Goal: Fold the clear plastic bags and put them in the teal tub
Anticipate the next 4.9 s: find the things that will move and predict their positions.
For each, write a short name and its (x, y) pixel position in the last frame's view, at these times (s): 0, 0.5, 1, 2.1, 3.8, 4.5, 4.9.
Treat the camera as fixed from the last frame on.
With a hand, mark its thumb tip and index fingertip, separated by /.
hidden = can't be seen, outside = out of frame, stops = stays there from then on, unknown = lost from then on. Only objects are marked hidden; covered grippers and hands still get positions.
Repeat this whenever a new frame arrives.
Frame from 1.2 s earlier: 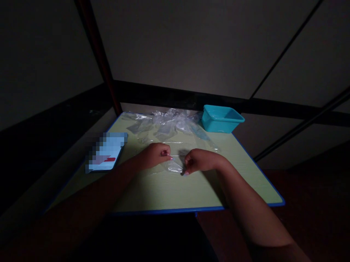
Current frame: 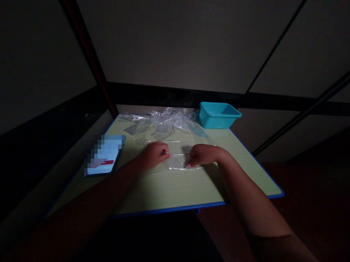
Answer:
left hand: (170, 156)/(166, 156) (171, 154)/(170, 147) (176, 169)/(182, 156) (174, 159)/(174, 142) (159, 142)/(160, 135) (159, 144)/(163, 139) (161, 138)/(164, 136)
right hand: (188, 167)/(196, 167) (190, 169)/(194, 169) (179, 156)/(186, 162) (176, 150)/(183, 160) unknown

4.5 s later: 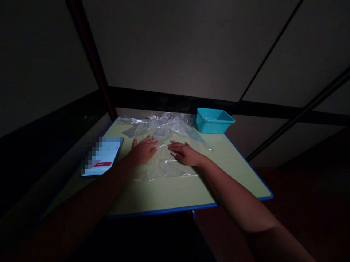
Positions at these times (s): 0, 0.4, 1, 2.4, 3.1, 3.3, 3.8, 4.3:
left hand: (156, 147)/(160, 143) (159, 141)/(161, 139) (157, 132)/(161, 140) (151, 147)/(149, 145) (163, 157)/(166, 146) (163, 157)/(166, 145) (159, 144)/(159, 135) (123, 124)/(145, 122)
right hand: (173, 155)/(166, 150) (174, 153)/(168, 148) (174, 151)/(173, 152) (173, 156)/(165, 147) (172, 161)/(170, 146) (173, 158)/(177, 144) (175, 155)/(176, 140) (171, 157)/(169, 142)

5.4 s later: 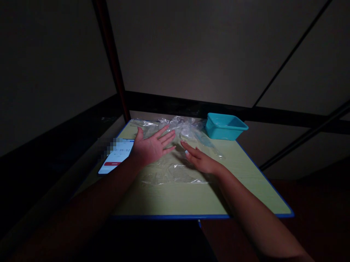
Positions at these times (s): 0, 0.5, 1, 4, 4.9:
clear plastic bag: (176, 166) (176, 166) (176, 166) (181, 159) (180, 159)
left hand: (142, 124)/(170, 125) (141, 124)/(169, 125) (135, 124)/(162, 127) unknown

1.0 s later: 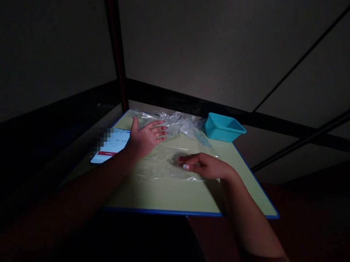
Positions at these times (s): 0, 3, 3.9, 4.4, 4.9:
clear plastic bag: (171, 162) (178, 156) (177, 155) (176, 154) (175, 154)

